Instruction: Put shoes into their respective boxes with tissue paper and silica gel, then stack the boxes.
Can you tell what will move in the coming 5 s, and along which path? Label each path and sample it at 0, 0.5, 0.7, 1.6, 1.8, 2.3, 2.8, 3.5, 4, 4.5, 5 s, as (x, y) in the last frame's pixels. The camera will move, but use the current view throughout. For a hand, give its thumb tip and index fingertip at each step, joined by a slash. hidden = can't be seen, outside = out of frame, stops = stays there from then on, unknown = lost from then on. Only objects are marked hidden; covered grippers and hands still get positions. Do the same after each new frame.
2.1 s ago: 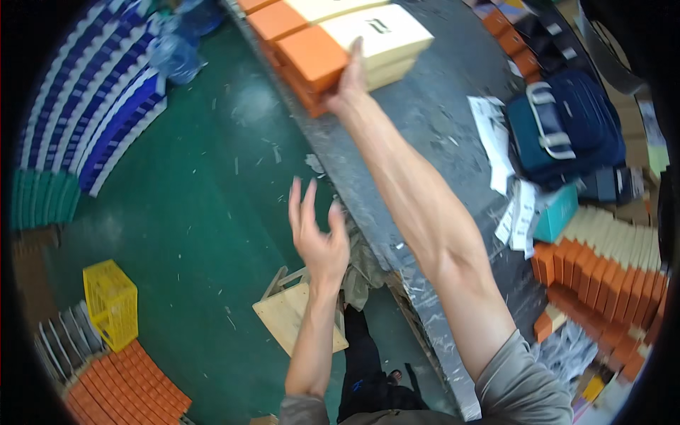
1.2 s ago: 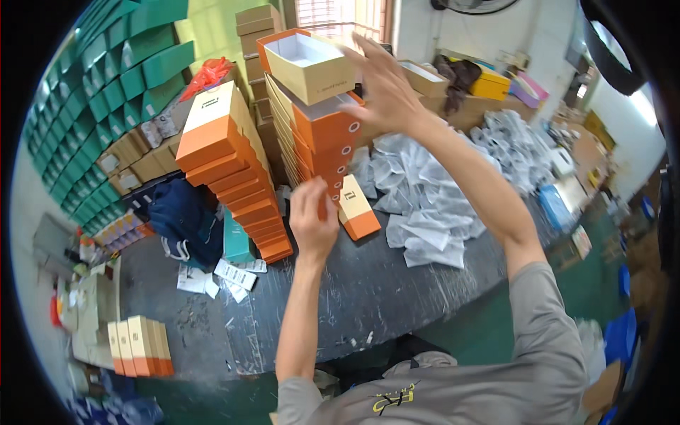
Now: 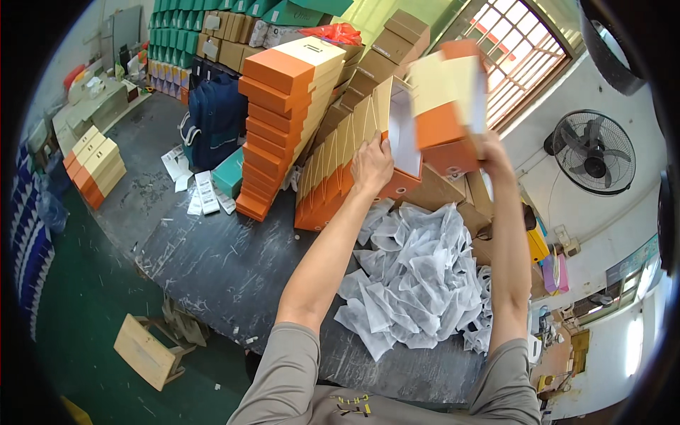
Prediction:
open orange and cream shoebox: (465, 101) (529, 308) (426, 379) (435, 385) stops
open orange and cream shoebox: (433, 115) (477, 303) (399, 374) (406, 380) (406, 380) (406, 380) (406, 380) (433, 377) (428, 361) stops
open orange and cream shoebox: (364, 133) (378, 177) (373, 333) (391, 375) (390, 377) hidden hidden (419, 369) stops
open orange and cream shoebox: (396, 133) (389, 104) (348, 305) (367, 359) (371, 358) (376, 365) (370, 363) (346, 367) (359, 368) (371, 368) (371, 368)
open orange and cream shoebox: hidden hidden (336, 132) (336, 132) (336, 132) (336, 132) (336, 132) (336, 132) (347, 136) (412, 189) (309, 337)
open orange and cream shoebox: hidden hidden hidden hidden hidden hidden hidden (342, 187) (342, 187) (356, 194) (261, 334)
left hand: (386, 142)/(375, 135) (364, 133)/(361, 130) (331, 322)/(328, 321) (367, 374)/(361, 374) (366, 375)/(361, 375) (365, 376)/(365, 371) (361, 369)/(358, 369) (345, 369)/(343, 365) (341, 270)/(330, 247) (317, 223)/(332, 211) (258, 351)/(270, 346)
right hand: (468, 143)/(465, 138) (500, 334)/(502, 327) (431, 396)/(435, 394) (438, 388)/(443, 384) (402, 377)/(400, 371) (381, 383)/(380, 381) (378, 380)/(376, 382) (417, 362)/(428, 354) (349, 180)/(353, 170) (377, 273)/(376, 260) (331, 348)/(331, 348)

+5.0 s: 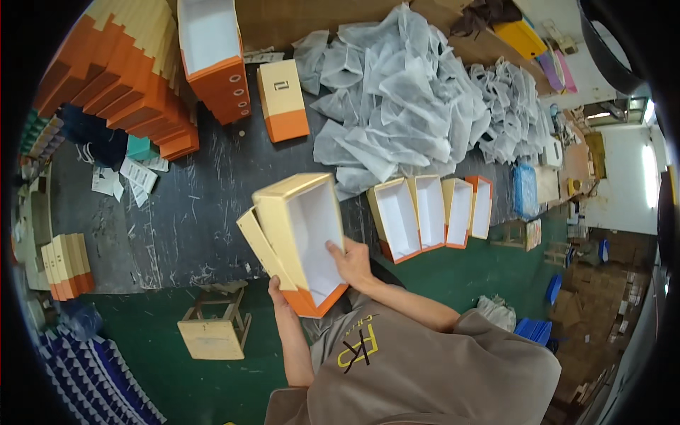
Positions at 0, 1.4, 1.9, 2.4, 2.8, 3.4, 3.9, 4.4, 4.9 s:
open orange and cream shoebox: (479, 207) (492, 196) (492, 196) (490, 199) (502, 216) (488, 189) (483, 206) (491, 203) (491, 203)
open orange and cream shoebox: (458, 212) (469, 206) stops
open orange and cream shoebox: (306, 239) (373, 226) (374, 225) (375, 225) (373, 224) (373, 225) (385, 224) (395, 213) (395, 213)
open orange and cream shoebox: (268, 255) (337, 227) (337, 227) (338, 228) (334, 226) (333, 230) (348, 232) (358, 221) (358, 221)
left hand: (273, 276)/(283, 259) (363, 231)/(356, 225) (362, 230)/(353, 222) (361, 231)/(352, 224) (356, 230)/(348, 222) (358, 232)/(347, 225) (368, 232)/(358, 223) (364, 171)/(344, 167) (341, 151)/(335, 160)
right hand: (335, 239)/(336, 237) (468, 216)/(470, 219) (470, 211)/(472, 218) (473, 216)/(475, 223) (514, 211)/(515, 208) (482, 209)/(485, 202) (471, 224)/(470, 218) (428, 187)/(426, 182) (416, 182)/(409, 183)

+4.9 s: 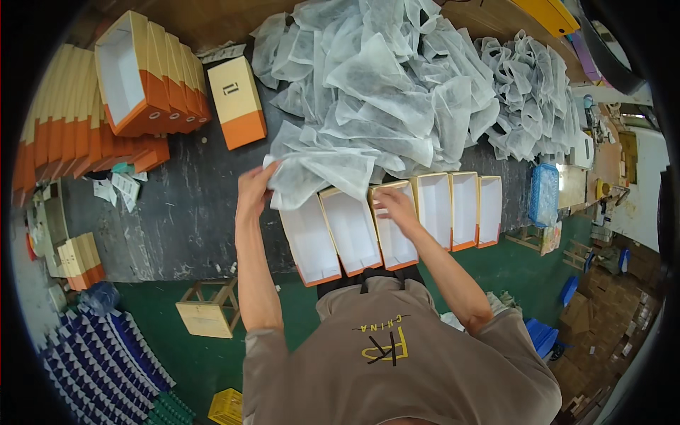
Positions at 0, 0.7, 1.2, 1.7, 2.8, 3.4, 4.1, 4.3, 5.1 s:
shoe in white fabric bag: (319, 172) (373, 230) (433, 241) (440, 156) (420, 247) (272, 273) (299, 215) (297, 217) (287, 219)
shoe in white fabric bag: hidden hidden (570, 88) (570, 80) (483, 217) (341, 248) (316, 225) (314, 219) (313, 230)
left hand: (280, 162)/(280, 169) (326, 198)/(370, 193) (415, 207)/(428, 211) (417, 133)/(420, 134) (417, 225)/(387, 213) (270, 256)/(250, 244) (303, 232)/(299, 220) (301, 235)/(295, 223) (292, 238)/(291, 232)
right hand: (380, 190)/(376, 188) (422, 249)/(416, 232) (519, 190)/(516, 185) (561, 82)/(566, 82) (471, 207)/(464, 191) (361, 260)/(339, 234) (328, 244)/(333, 219) (320, 243)/(323, 218) (323, 235)/(326, 215)

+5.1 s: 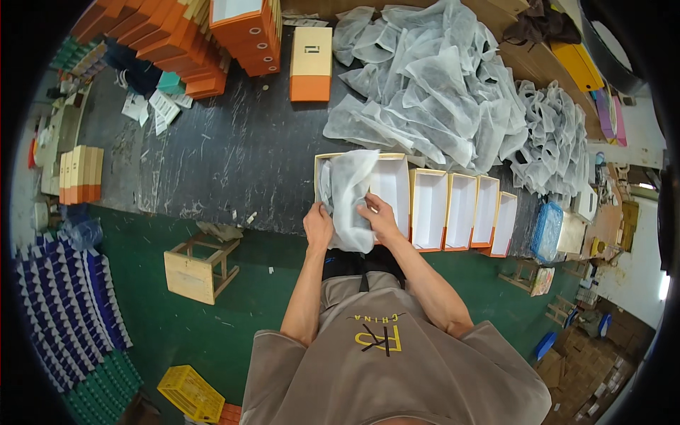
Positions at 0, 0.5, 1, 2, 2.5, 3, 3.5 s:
shoe in white fabric bag: (326, 186) (344, 169) (368, 222) (337, 193) (332, 193) (335, 197) (358, 185)
shoe in white fabric bag: (352, 200) (360, 185) (358, 186) (353, 189) (344, 195) (346, 187) (412, 190)
left hand: (322, 209)/(321, 204) (348, 198)/(349, 184) (442, 82)/(441, 73) (336, 209)/(330, 203) (336, 207)/(332, 201) (364, 220)/(347, 204) (423, 117)/(415, 101)
right hand: (355, 210)/(360, 194) (346, 221)/(348, 201) (428, 235)/(425, 226) (357, 166)/(355, 164) (349, 170)/(353, 161) (352, 179)/(346, 171) (455, 163)/(454, 157)

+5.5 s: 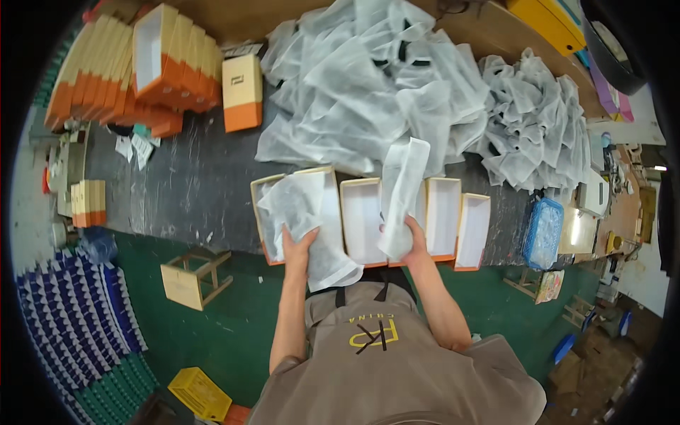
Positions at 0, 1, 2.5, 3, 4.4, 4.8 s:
shoe in white fabric bag: (306, 232) (317, 201) (305, 223) stops
shoe in white fabric bag: (402, 198) (332, 206) (317, 218) stops
shoe in white fabric bag: hidden hidden (443, 151) (366, 191) (351, 211) (357, 224)
shoe in white fabric bag: hidden hidden (579, 166) (484, 185) (365, 213) (359, 232)
left hand: (311, 232)/(291, 224) (334, 229)/(327, 208) (440, 162)/(427, 151) (363, 200)/(361, 191) (359, 232)/(344, 208) (357, 98)/(332, 96)
right hand: (408, 216)/(383, 211) (336, 251)/(338, 222) (577, 196)/(576, 182) (477, 197)/(493, 183) (362, 253)/(367, 229) (441, 217)/(441, 207)

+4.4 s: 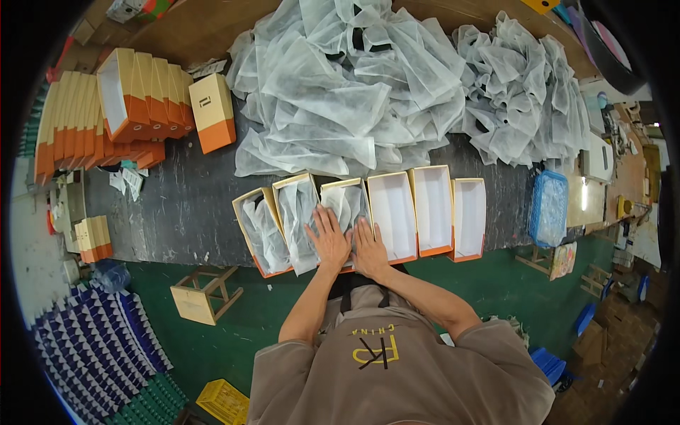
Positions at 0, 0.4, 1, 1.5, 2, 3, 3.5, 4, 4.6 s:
shoe in white fabric bag: (336, 210) (341, 225) stops
shoe in white fabric bag: (354, 209) (349, 228) stops
shoe in white fabric bag: hidden (315, 70) (303, 64) (310, 63) (298, 79) (291, 251) (270, 248) (359, 239) (383, 203)
shoe in white fabric bag: hidden hidden (534, 70) (527, 90) (507, 102) (360, 253) (357, 206) (426, 227) (401, 200)
left hand: (348, 230)/(329, 208) (321, 92)/(296, 94) (318, 71)/(279, 75) (322, 101)/(275, 91) (325, 106)/(287, 98) (265, 244)/(289, 231) (244, 243)/(267, 229) (356, 226)/(352, 215) (391, 217)/(369, 195)
right hand: (354, 251)/(356, 226) (429, 208)/(427, 197) (530, 69)/(545, 72) (524, 92)/(525, 95) (504, 121)/(510, 109) (350, 260)/(359, 243) (397, 197)/(355, 182) (427, 241)/(433, 225) (397, 239)/(400, 213)

